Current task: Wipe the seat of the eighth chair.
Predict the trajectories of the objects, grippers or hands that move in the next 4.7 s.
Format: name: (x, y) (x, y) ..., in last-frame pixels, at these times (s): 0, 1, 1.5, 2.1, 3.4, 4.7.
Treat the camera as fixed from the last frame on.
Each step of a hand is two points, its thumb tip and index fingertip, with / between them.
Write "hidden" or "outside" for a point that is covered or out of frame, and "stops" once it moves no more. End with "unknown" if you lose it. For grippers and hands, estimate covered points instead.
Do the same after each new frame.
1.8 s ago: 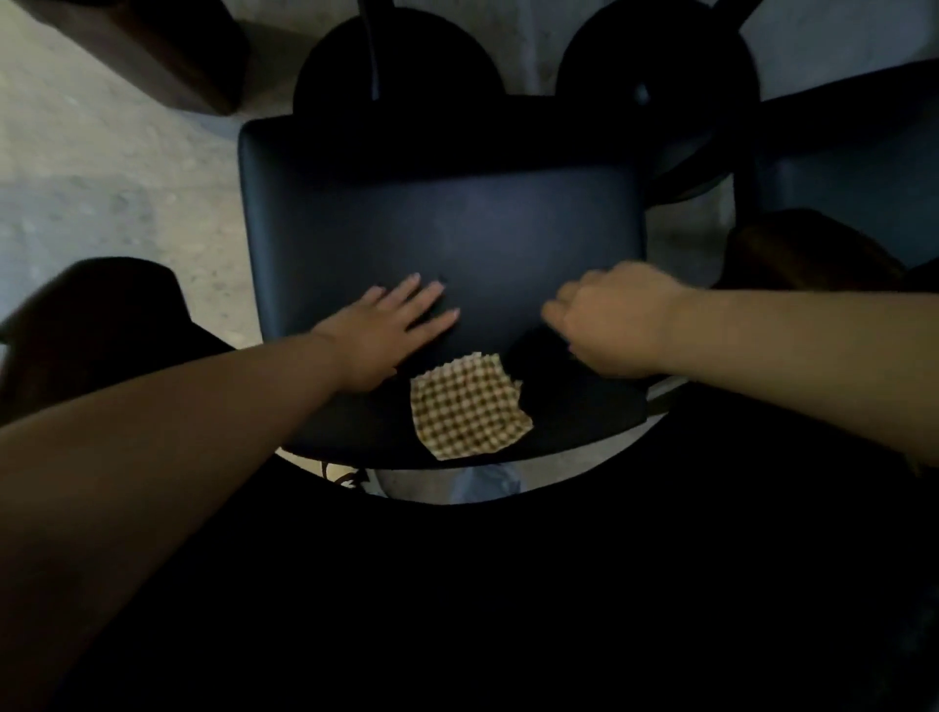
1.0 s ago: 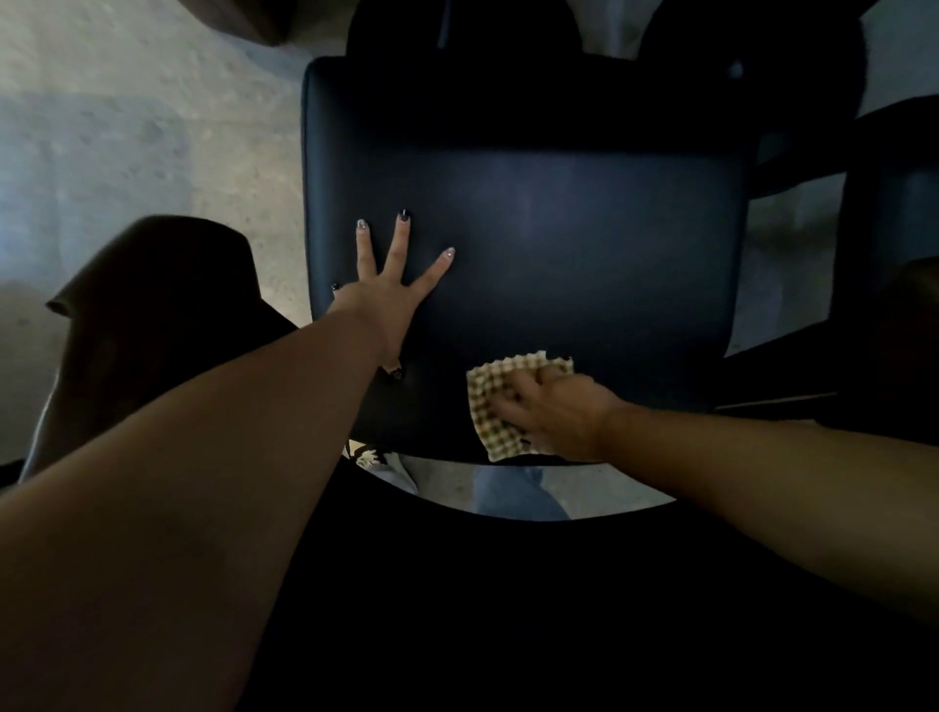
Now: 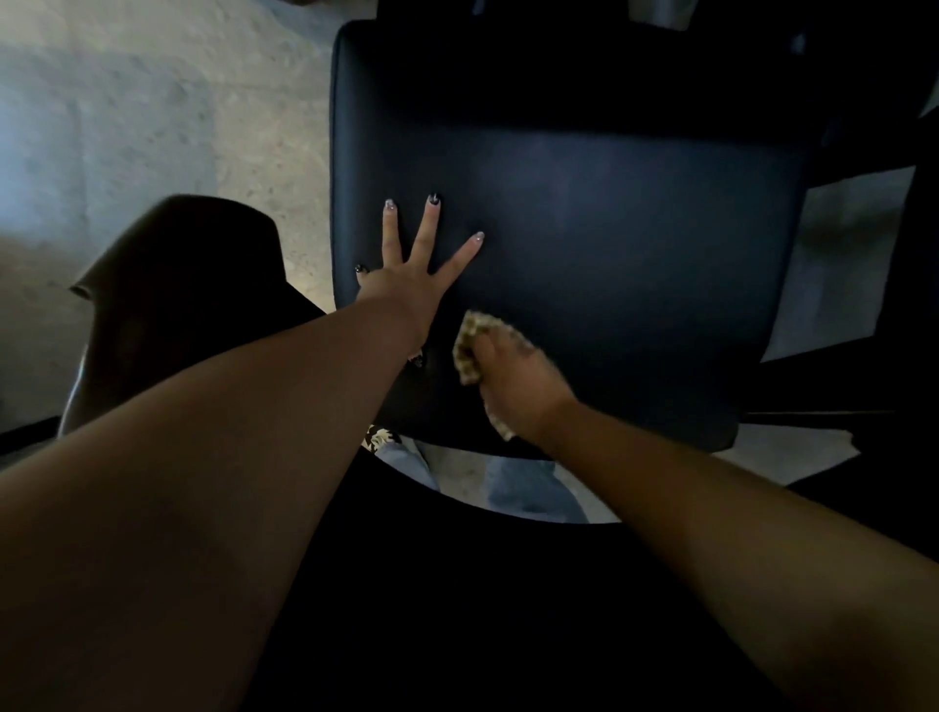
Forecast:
green and cream checkered cloth: (478, 349) (465, 318) (683, 106) (700, 60) (761, 310) (481, 180)
left hand: (411, 351)/(475, 225) (419, 338)/(427, 205) (452, 327)/(377, 202) (453, 323)/(378, 198) (444, 326)/(375, 200) (410, 294)/(374, 201)
right hand: (486, 371)/(473, 330) (470, 345)/(458, 311) (669, 130)/(715, 105) (693, 77)/(729, 51) (740, 326)/(787, 296) (479, 239)/(453, 201)

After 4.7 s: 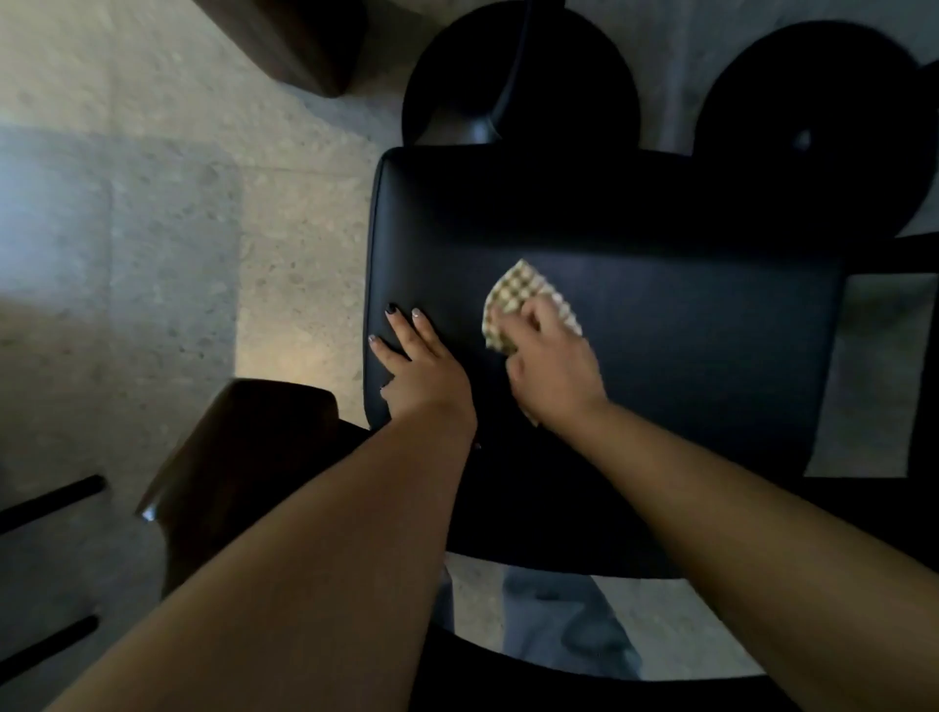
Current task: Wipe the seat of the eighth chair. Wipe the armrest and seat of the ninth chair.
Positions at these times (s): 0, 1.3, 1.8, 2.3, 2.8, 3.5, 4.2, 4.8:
green and cream checkered cloth: (521, 301) (519, 140) (442, 300) (457, 446) (521, 578) hidden hidden hidden
left hand: (442, 400)/(410, 311) (376, 311)/(385, 251) (361, 320)/(357, 284) (464, 337)/(459, 289) (494, 569)/(495, 458) unknown
right hand: (516, 353)/(490, 315) (522, 148)/(529, 136) (455, 358)/(426, 305) (471, 486)/(441, 436) (497, 557)/(506, 556) unknown

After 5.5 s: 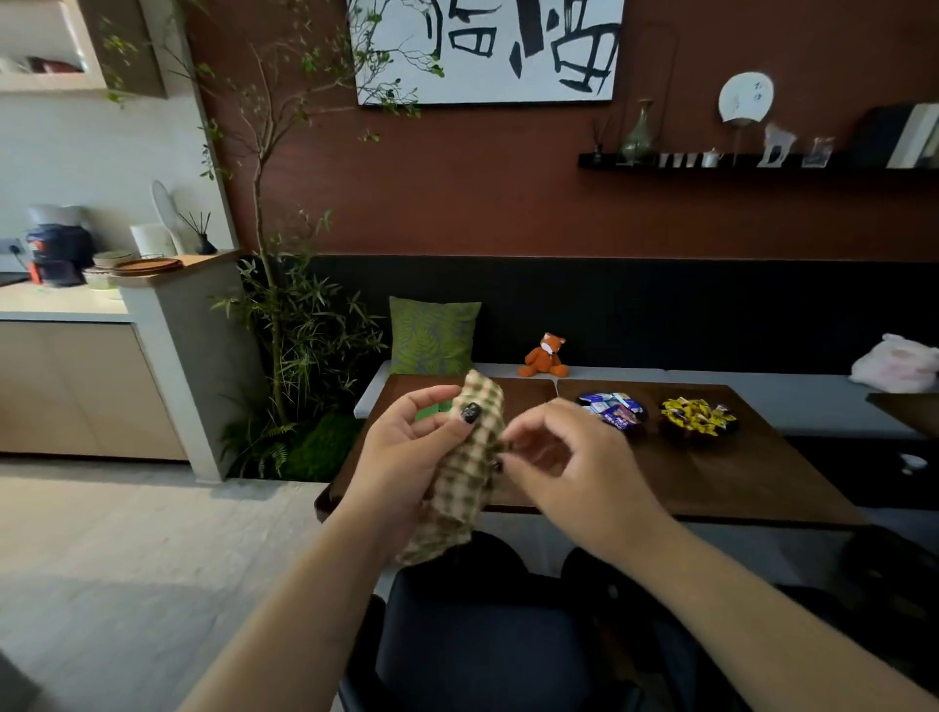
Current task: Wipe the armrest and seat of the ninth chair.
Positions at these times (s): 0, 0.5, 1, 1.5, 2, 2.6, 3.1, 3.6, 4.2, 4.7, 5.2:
green and cream checkered cloth: (462, 470) (500, 535) (479, 502) (540, 560) (587, 555) (579, 548) (556, 507) (552, 491) (540, 479) (556, 476) (574, 599)
left hand: (468, 418)/(463, 392) (482, 484)/(476, 418) (450, 431)/(437, 412) (515, 448)/(515, 436) (514, 412)/(555, 431) (574, 489)/(572, 431) (534, 501)/(509, 470) (512, 509)/(502, 515) (457, 475)/(439, 466) (452, 429)/(448, 438) (520, 575)/(502, 588)
right hand: (498, 462)/(502, 440) (502, 443)/(503, 445) (563, 476)/(546, 461) (552, 465)/(567, 455) (519, 485)/(528, 462) (526, 429)/(549, 392) (534, 394)/(549, 385) (531, 384)/(550, 378) (633, 397)/(644, 406) (650, 402)/(657, 430) (644, 527)/(666, 562)

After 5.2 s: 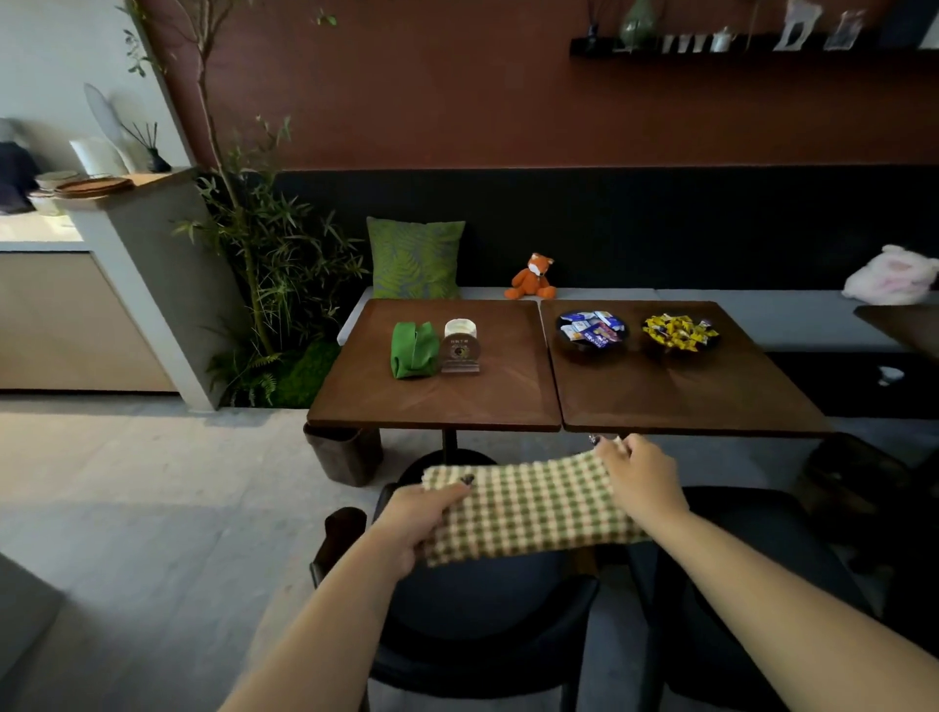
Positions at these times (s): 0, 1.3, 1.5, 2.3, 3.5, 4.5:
green and cream checkered cloth: (528, 506) (650, 496) (592, 488) (568, 524) (609, 564) (435, 612)
left hand: (475, 486)/(458, 499) (558, 588)/(552, 605) (555, 589)/(554, 609) (554, 588)/(554, 604) (554, 588)/(553, 608) (397, 618)/(393, 630)
right hand: (602, 438)/(620, 471) (658, 512)/(654, 494) (610, 496)/(597, 484) (563, 552)/(556, 543) (599, 580)/(592, 568) (446, 611)/(450, 632)

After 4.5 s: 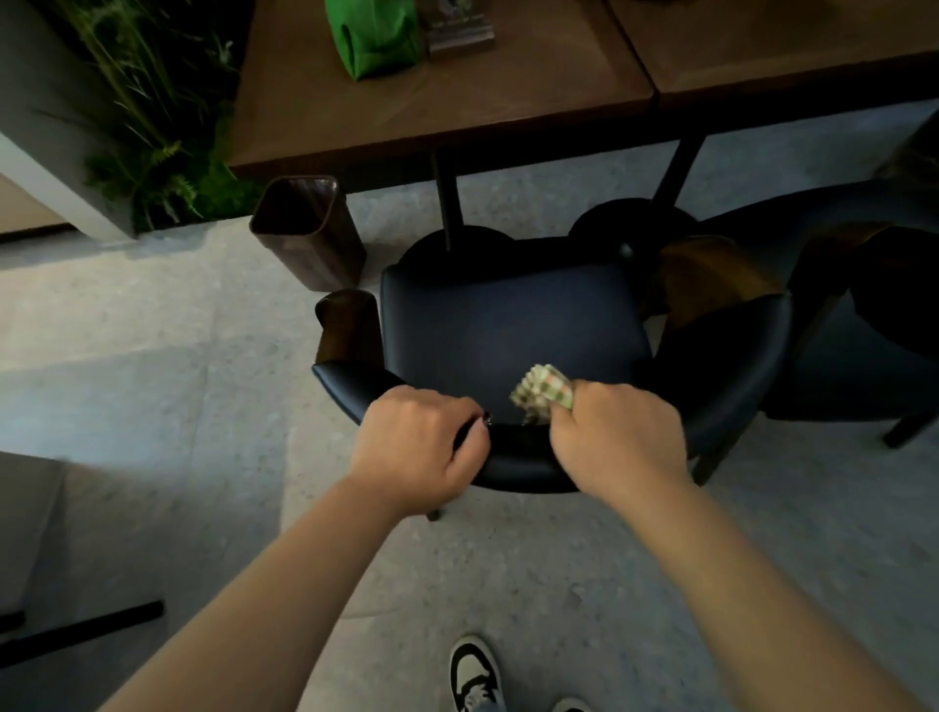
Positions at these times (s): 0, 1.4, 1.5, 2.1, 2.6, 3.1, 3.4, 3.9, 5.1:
green and cream checkered cloth: (541, 392) (450, 512) (453, 482) (425, 434) (420, 359) (422, 420) (445, 440) (430, 366) (446, 412)
left hand: (486, 412)/(478, 429) (453, 459)/(454, 417) (434, 461)/(428, 411) (398, 444)/(368, 418) (394, 421)/(392, 411) (393, 421)/(390, 411) (392, 408)/(380, 415) stops
right hand: (561, 387)/(572, 414) (471, 523)/(459, 500) (472, 495)/(457, 472) (428, 455)/(420, 419) (420, 372)/(413, 346) (431, 438)/(410, 415) (466, 442)/(445, 437) (434, 378)/(428, 363) (432, 416)/(456, 390)

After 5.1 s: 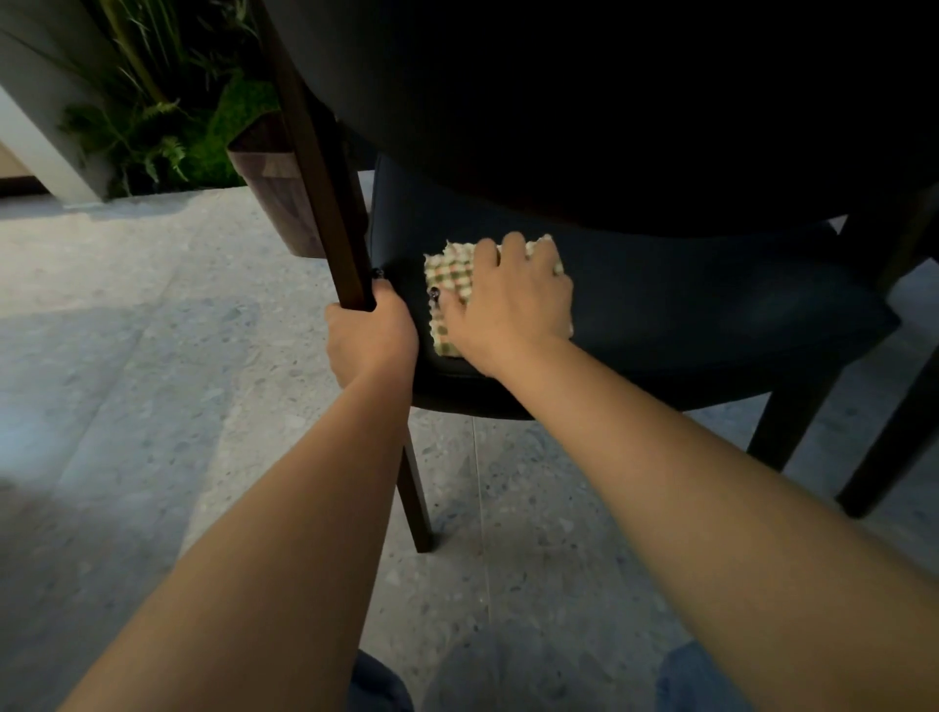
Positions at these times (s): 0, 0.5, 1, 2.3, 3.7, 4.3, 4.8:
green and cream checkered cloth: (469, 286) (472, 288) (464, 274) (553, 272) (636, 318) (809, 251) (818, 201)
left hand: (371, 278)/(360, 303) (370, 279)/(359, 302) (371, 278)/(360, 302) (370, 277)/(360, 301) (591, 271)/(528, 223) (616, 285)/(581, 238) (616, 283)/(580, 238)
right hand: (444, 285)/(490, 247) (449, 295)/(509, 257) (455, 274)/(468, 264) (572, 253)/(574, 258) (688, 282)/(682, 267) (792, 267)/(807, 220) (797, 208)/(796, 185)

